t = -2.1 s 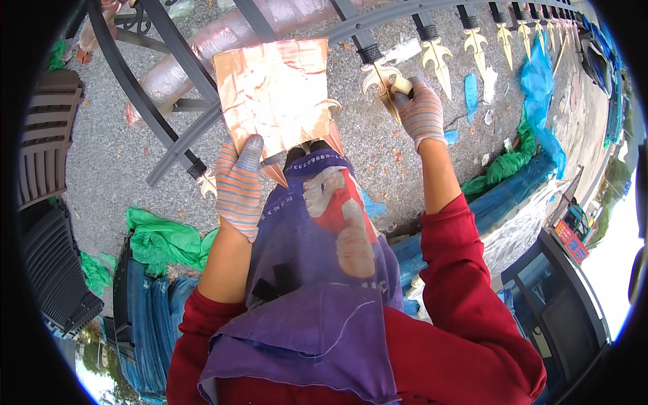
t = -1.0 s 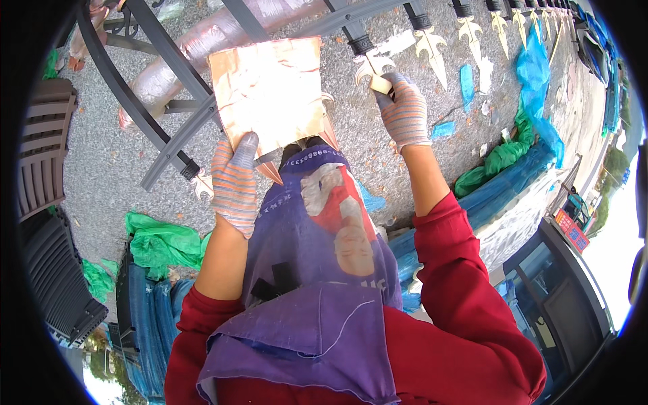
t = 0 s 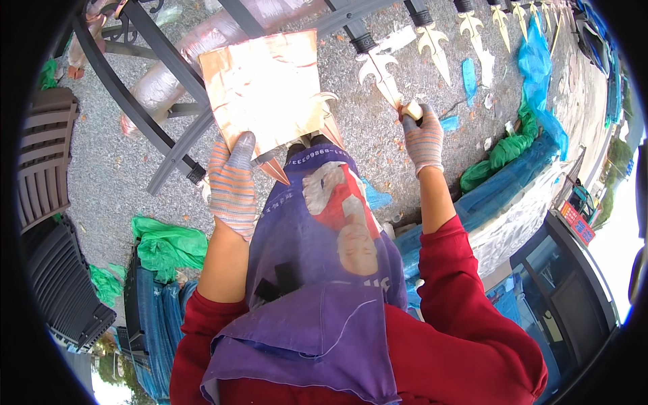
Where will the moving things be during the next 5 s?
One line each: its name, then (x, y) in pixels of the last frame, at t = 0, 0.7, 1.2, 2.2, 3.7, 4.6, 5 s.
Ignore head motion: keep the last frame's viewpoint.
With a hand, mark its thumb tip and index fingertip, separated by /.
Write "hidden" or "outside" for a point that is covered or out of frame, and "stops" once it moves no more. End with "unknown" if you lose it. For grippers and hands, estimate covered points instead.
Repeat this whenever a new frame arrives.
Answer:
copper-painted cardboard square: (263, 89) (247, 93) (250, 94) (253, 97) (324, 13) (369, 39) (373, 47)
small yellow sponge: (412, 109) (371, 73) (377, 92) (392, 62) (394, 79) (434, 48) (425, 42)
left hand: (244, 146)/(242, 138) (230, 148)/(228, 135) (236, 146)/(234, 138) (234, 147)/(235, 140) (311, 61)/(296, 52) (358, 93)/(349, 81) (350, 106)/(349, 89)
right hand: (403, 116)/(411, 108) (368, 82)/(377, 73) (372, 94)/(381, 84) (385, 67)/(395, 61) (394, 88)/(396, 73) (423, 58)/(429, 34) (421, 51)/(427, 33)

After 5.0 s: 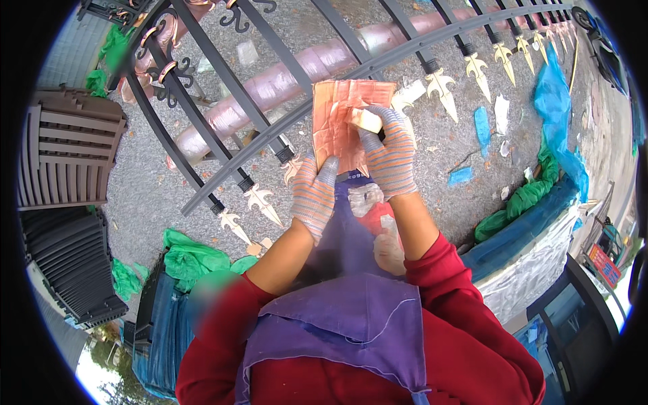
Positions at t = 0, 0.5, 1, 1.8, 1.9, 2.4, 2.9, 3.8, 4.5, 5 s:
copper-painted cardboard square: (344, 122) (288, 87) stops
small yellow sponge: (366, 120) (408, 108) (391, 118) (397, 114) (389, 112) (396, 107) (408, 100) (426, 102) (414, 120) (406, 119)
left hand: (324, 171)/(325, 158) (274, 134)/(270, 119) (271, 122)/(268, 113) (267, 136)/(266, 126) (266, 134)/(266, 124) stops
right hand: (363, 129)/(367, 113) (400, 113)/(409, 105) (386, 124)/(394, 117) (397, 121)/(399, 108) (389, 117)/(391, 104) (399, 112)/(400, 101) (402, 105)/(408, 98) (418, 106)/(429, 100) (410, 128)/(415, 119) (401, 124)/(409, 116)

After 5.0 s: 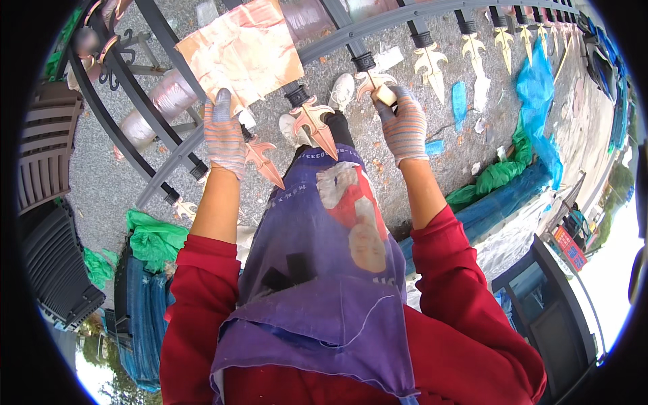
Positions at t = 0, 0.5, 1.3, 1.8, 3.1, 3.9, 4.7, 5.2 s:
copper-painted cardboard square: (241, 54) (241, 54) (240, 52) (239, 51) (338, 43) (388, 73) (284, 11) (288, 12)
small yellow sponge: (385, 95) (374, 95) (405, 110) (379, 90) (423, 83) (425, 76) (405, 90) (416, 80)
left hand: (224, 109)/(215, 94) (226, 111)/(223, 97) (225, 116)/(217, 94) (219, 101)/(215, 90) (311, 81)/(305, 71) (362, 106)/(359, 102) (258, 54)/(255, 44) (268, 47)/(257, 44)
right hand: (378, 101)/(388, 92) (373, 102)/(379, 93) (397, 115)/(408, 110) (377, 95)/(384, 88) (416, 86)/(424, 77) (423, 79)/(423, 67) (408, 97)/(407, 84) (411, 83)/(419, 75)

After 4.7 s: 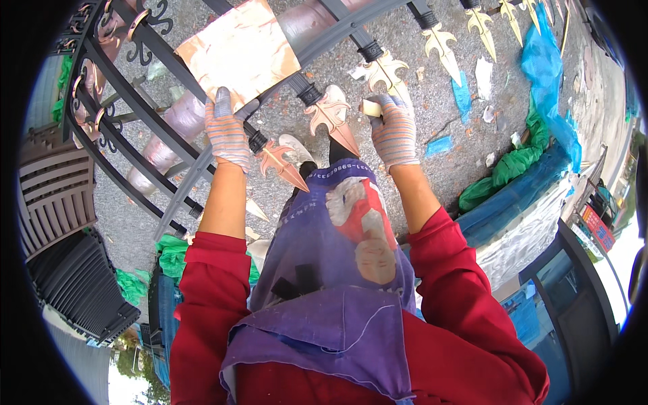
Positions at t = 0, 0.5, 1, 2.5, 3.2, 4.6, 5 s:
small yellow sponge: (371, 107) (379, 95) (366, 76) (418, 50) (429, 66) (401, 85) (400, 85)
right hand: (376, 113)/(372, 100) (374, 100)/(382, 89) (369, 81)/(368, 69) (402, 52)/(417, 52) (417, 70)/(429, 66) (399, 94)/(404, 85) (399, 95)/(405, 87)

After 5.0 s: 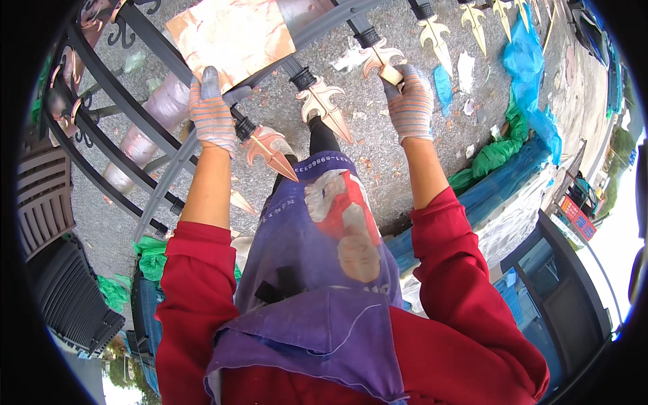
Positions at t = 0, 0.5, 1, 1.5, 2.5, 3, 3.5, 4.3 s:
copper-painted cardboard square: (231, 36) (230, 38) (229, 40) (232, 40) (232, 38) (233, 36) (215, 43) (348, 38)
small yellow sponge: (391, 74) (401, 90) (415, 89) (399, 89) (410, 95) (421, 118) (400, 81) (438, 67)
left hand: (213, 75)/(205, 71) (213, 80)/(204, 73) (208, 76)/(204, 74) (214, 78)/(206, 72) (213, 71)/(215, 70) (220, 79)/(208, 70) (206, 106)/(201, 92) (323, 72)/(320, 69)
right hand: (389, 83)/(396, 76) (395, 94)/(403, 89) (407, 91)/(418, 87) (389, 95)/(399, 88) (400, 98)/(409, 95) (409, 115)/(420, 115) (389, 83)/(402, 78) (429, 69)/(435, 58)

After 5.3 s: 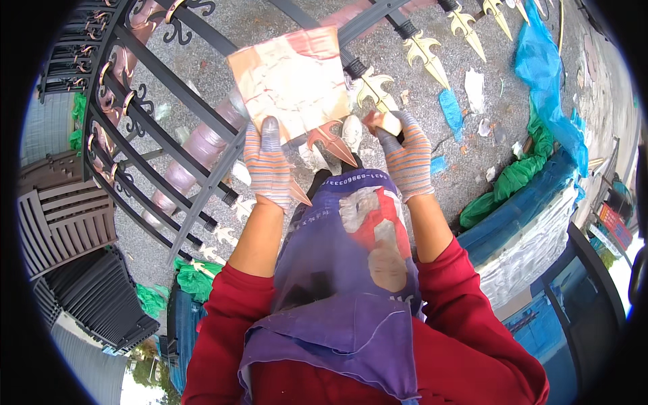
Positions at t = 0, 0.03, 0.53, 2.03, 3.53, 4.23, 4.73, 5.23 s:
copper-painted cardboard square: (292, 82) (273, 78) (240, 71) (259, 64) stops
small yellow sponge: (386, 123) (392, 119) (384, 107) (366, 91) (385, 70) (418, 75) (383, 86) (399, 96)
left hand: (271, 118)/(276, 113) (258, 115)/(260, 110) (225, 105)/(225, 103) (245, 93)/(235, 99) (245, 92)/(231, 101) stops
right hand: (377, 128)/(382, 116) (382, 123)/(389, 112) (370, 107)/(381, 98) (372, 95)/(373, 81) (385, 82)/(391, 71) (411, 81)/(415, 72) (387, 93)/(389, 81) (393, 105)/(399, 94)

